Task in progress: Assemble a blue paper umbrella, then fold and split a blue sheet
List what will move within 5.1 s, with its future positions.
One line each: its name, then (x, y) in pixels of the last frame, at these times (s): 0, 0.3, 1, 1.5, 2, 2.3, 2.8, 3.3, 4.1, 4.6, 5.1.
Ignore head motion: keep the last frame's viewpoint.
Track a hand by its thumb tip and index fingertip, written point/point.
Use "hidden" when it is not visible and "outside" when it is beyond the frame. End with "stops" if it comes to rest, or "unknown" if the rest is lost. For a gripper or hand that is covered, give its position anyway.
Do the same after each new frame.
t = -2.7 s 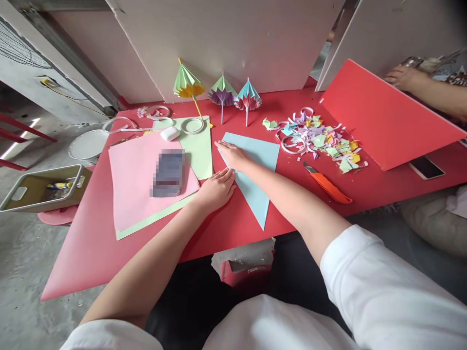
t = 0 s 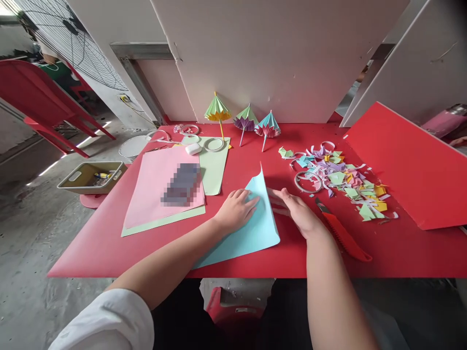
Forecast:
folded light blue paper sheet: (252, 223) (251, 213) (250, 220) (248, 223) (240, 224) (239, 225) (247, 225) stops
left hand: (254, 206)/(259, 198) (259, 220)/(265, 210) (254, 219)/(260, 208) (251, 216)/(253, 209) (240, 209)/(240, 206) (238, 210)/(237, 198) (243, 229)/(248, 213) (258, 240)/(250, 211) (257, 242)/(253, 214) (257, 243)/(253, 214) (260, 248)/(253, 212)
right hand: (284, 188)/(268, 187) (275, 201)/(281, 187) (284, 199)/(271, 198) (256, 201)/(258, 187) (246, 210)/(248, 195) (246, 214)/(246, 198) (260, 209)/(255, 199) (252, 213)/(252, 196) (262, 214)/(256, 198) (255, 205)/(252, 190) (248, 202)/(250, 186)

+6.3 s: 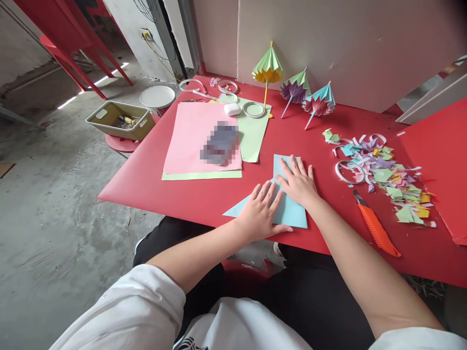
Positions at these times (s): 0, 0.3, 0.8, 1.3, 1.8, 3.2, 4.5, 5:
left hand: (294, 232)/(283, 191) (269, 261)/(262, 213) (270, 216)/(265, 199) (293, 217)/(280, 187) (286, 212)/(284, 187) (279, 209)/(289, 191) (301, 205)/(293, 176) (302, 209)/(288, 178)
right hand: (277, 176)/(281, 159) (275, 177)/(281, 159) (276, 177)/(281, 159) (286, 179)/(286, 163) (282, 197)/(278, 180) (315, 209)/(307, 192) (280, 191)/(280, 172) (287, 197)/(282, 181)

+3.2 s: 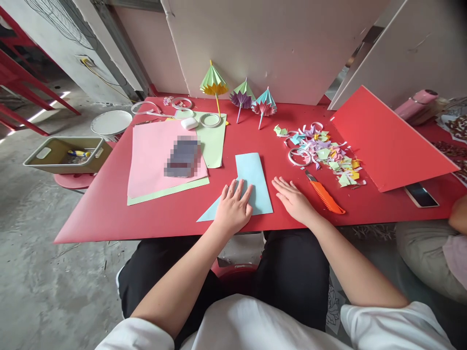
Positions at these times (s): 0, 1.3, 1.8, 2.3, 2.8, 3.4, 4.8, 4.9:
left hand: (247, 202)/(252, 185) (262, 194)/(252, 171) (264, 197)/(249, 174) (256, 192)/(252, 174) (252, 192)/(252, 176) stops
right hand: (276, 194)/(268, 182) (246, 187)/(243, 171) (254, 191)/(246, 177) (256, 189)/(247, 177) (255, 186)/(251, 173) (256, 187)/(252, 174) (256, 187)/(252, 174) (259, 189)/(251, 180)

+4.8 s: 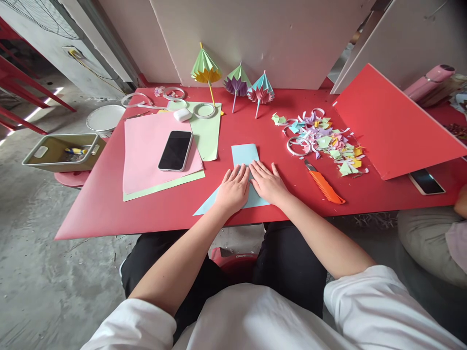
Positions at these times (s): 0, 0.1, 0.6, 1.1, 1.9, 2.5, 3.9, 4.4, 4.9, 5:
left hand: (249, 183)/(250, 168) (249, 183)/(249, 169) (247, 183)/(249, 169) (249, 186)/(251, 169) (252, 186)/(251, 169) (258, 191)/(251, 169) (259, 191)/(249, 169) unknown
right hand: (254, 179)/(249, 166) (257, 181)/(248, 172) (256, 197)/(250, 187) (256, 197)/(248, 184) (279, 221)/(266, 213) (269, 185)/(259, 177) (247, 171)/(243, 161) (258, 169)/(252, 162) (254, 156)/(248, 149) (256, 162)/(249, 155)

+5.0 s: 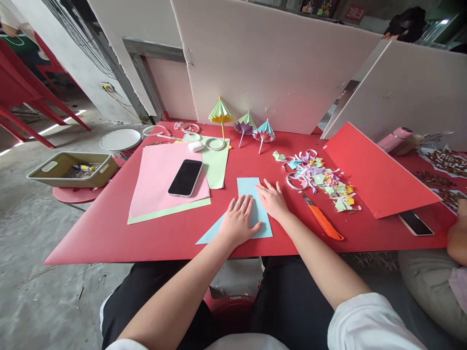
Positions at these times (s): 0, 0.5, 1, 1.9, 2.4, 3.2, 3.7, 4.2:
right hand: (259, 192)/(253, 185) (274, 245)/(265, 231) (274, 230)/(263, 220) (261, 185)/(253, 178) (263, 203)/(259, 198) (252, 209)/(245, 197) (265, 203)/(254, 197) (270, 192)/(259, 186)

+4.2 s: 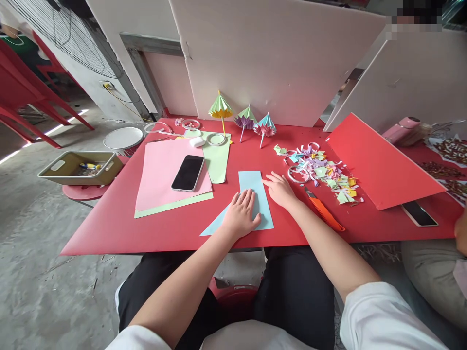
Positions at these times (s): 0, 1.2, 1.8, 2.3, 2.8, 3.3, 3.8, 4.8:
folded light blue paper sheet: (247, 206) (247, 207) (246, 207) (247, 206) (245, 209) (245, 208) (244, 207) (258, 188)
right hand: (271, 186)/(261, 180) (283, 232)/(269, 227) (277, 214)/(267, 207) (264, 175)/(259, 171) (246, 228)/(256, 205) (242, 228)/(254, 206) (248, 224)/(252, 208) (275, 175)/(274, 168)

